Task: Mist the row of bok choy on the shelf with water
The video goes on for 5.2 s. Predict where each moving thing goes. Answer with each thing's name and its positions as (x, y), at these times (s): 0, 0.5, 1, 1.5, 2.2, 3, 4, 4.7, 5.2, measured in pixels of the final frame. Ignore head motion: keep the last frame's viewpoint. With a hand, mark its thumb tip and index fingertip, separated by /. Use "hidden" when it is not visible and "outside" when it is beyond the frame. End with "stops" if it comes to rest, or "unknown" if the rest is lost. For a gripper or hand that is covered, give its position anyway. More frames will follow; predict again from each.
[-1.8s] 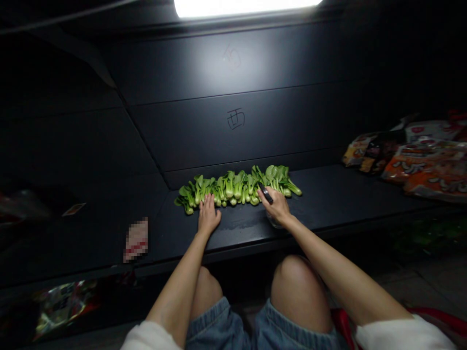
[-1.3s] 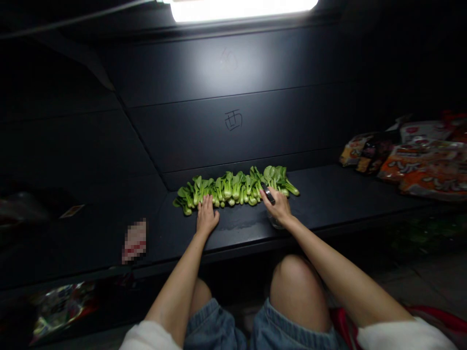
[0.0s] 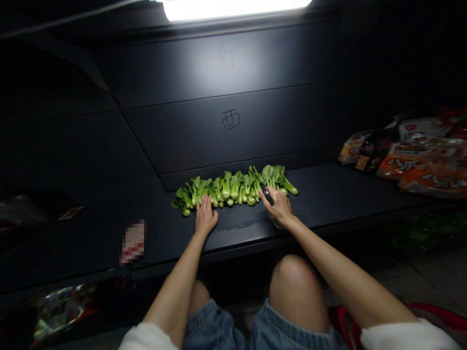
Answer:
clear spray bottle with black nozzle: (273, 205) (259, 209) (244, 212) (240, 213) (231, 216) (222, 219) (214, 219) stops
left hand: (214, 211)/(211, 195) (214, 210)/(211, 195) (202, 214)/(199, 199) (202, 215)/(198, 200) (198, 215)/(193, 200) (194, 215)/(188, 202) stops
right hand: (260, 192)/(264, 196) (245, 197)/(249, 201) (231, 201)/(235, 205) (226, 204)/(231, 205) (216, 211)/(221, 208) (207, 213)/(213, 210) (199, 213)/(205, 211) stops

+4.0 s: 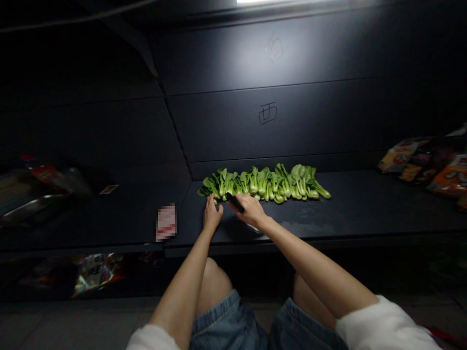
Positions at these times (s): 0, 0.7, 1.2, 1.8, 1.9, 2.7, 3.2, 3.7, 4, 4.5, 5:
clear spray bottle with black nozzle: (244, 211) (243, 210) (242, 211) (246, 208) (248, 208) (261, 208) (274, 210) (281, 212) (285, 211) (292, 212) (303, 213)
right hand: (230, 204)/(234, 202) (230, 201)/(233, 201) (229, 203)/(232, 202) (233, 199)/(237, 199) (235, 197)/(239, 197) (250, 194)/(252, 198) (261, 198)/(265, 202) (267, 201)/(272, 204) (271, 200)/(275, 203) (278, 200)/(282, 201) (290, 199)/(293, 202)

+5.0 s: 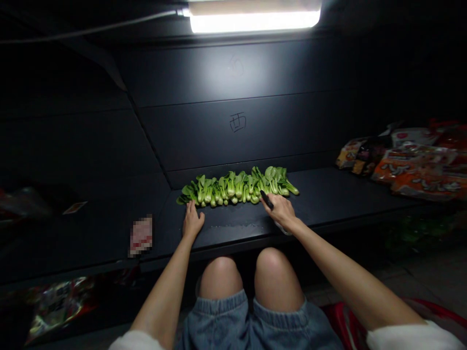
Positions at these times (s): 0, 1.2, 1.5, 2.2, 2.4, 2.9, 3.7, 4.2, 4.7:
clear spray bottle with black nozzle: (274, 210) (288, 205) (287, 205) (288, 203) (284, 204) (267, 207) (249, 209) (244, 208) (239, 209)
right hand: (262, 199)/(266, 201) (279, 196)/(284, 196) (277, 197)/(282, 197) (279, 194)/(286, 195) (275, 196)/(280, 196) (258, 205)/(261, 201) (241, 206)/(243, 204) (238, 206)/(238, 201) (234, 208)/(233, 203)

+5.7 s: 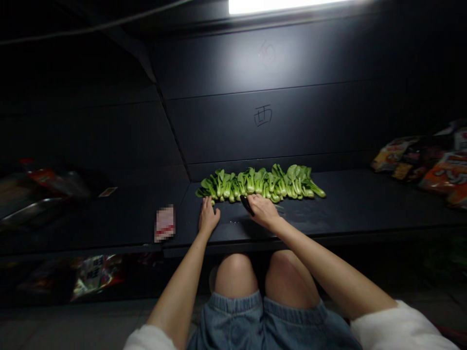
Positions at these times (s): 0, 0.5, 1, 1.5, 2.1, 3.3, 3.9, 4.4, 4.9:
clear spray bottle with black nozzle: (255, 209) (252, 211) (246, 212) (239, 213) (233, 213) (233, 212) (250, 209) (260, 207) (267, 206)
left hand: (216, 209)/(211, 196) (216, 209)/(212, 196) (216, 209)/(212, 196) (216, 209)/(212, 196) (216, 209)/(212, 196) (215, 209)/(211, 197) (215, 208)/(211, 196) (226, 205)/(225, 194) (235, 197)/(240, 194)
right hand: (250, 208)/(249, 203) (244, 210)/(245, 205) (238, 213)/(238, 207) (229, 213)/(231, 208) (224, 212)/(226, 207) (222, 211)/(226, 207) (241, 205)/(244, 203) (249, 202)/(253, 200) (257, 203)/(259, 201)

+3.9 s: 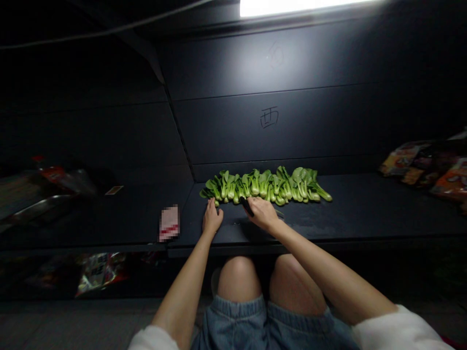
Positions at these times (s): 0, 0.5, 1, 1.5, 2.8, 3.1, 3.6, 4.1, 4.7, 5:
clear spray bottle with black nozzle: (255, 211) (265, 209) (272, 208) (276, 207) (283, 208) (283, 209) (281, 208) (276, 208) (270, 210) (269, 209)
left hand: (219, 209)/(215, 197) (230, 206)/(230, 195) (239, 198)/(245, 196) (242, 201)/(243, 193) (235, 187)/(234, 187) (240, 188)/(234, 188) (235, 187)/(232, 185) (236, 190)/(231, 184) (236, 198)/(233, 189) (237, 200)/(233, 190)
right hand: (245, 207)/(248, 205) (254, 204)/(258, 202) (262, 205)/(264, 203) (267, 202)/(269, 201) (273, 204)/(276, 202) (272, 205)/(274, 203) (270, 204)/(273, 203) (266, 205)/(268, 202) (259, 207)/(261, 205) (259, 206)/(262, 203)

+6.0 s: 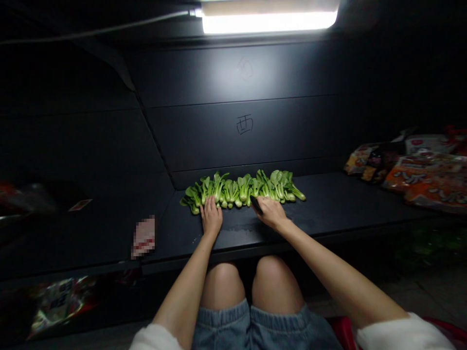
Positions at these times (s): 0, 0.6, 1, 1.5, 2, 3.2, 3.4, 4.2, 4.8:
clear spray bottle with black nozzle: (263, 210) (276, 210) (286, 208) (292, 209) (291, 208) (252, 212) (249, 212) (235, 215) (228, 216)
left hand: (218, 208)/(214, 196) (218, 208)/(215, 196) (218, 208)/(214, 196) (218, 208)/(214, 196) (220, 207)/(218, 195) (211, 209)/(209, 199) (209, 211)/(207, 201) (201, 215)/(197, 205) (198, 215)/(196, 205)
right hand: (255, 207)/(258, 203) (269, 205)/(271, 202) (279, 203)/(283, 201) (284, 202)/(289, 202) (282, 199)/(287, 200) (241, 209)/(246, 207) (239, 208)/(244, 208) (223, 212)/(229, 209) (214, 213)/(221, 211)

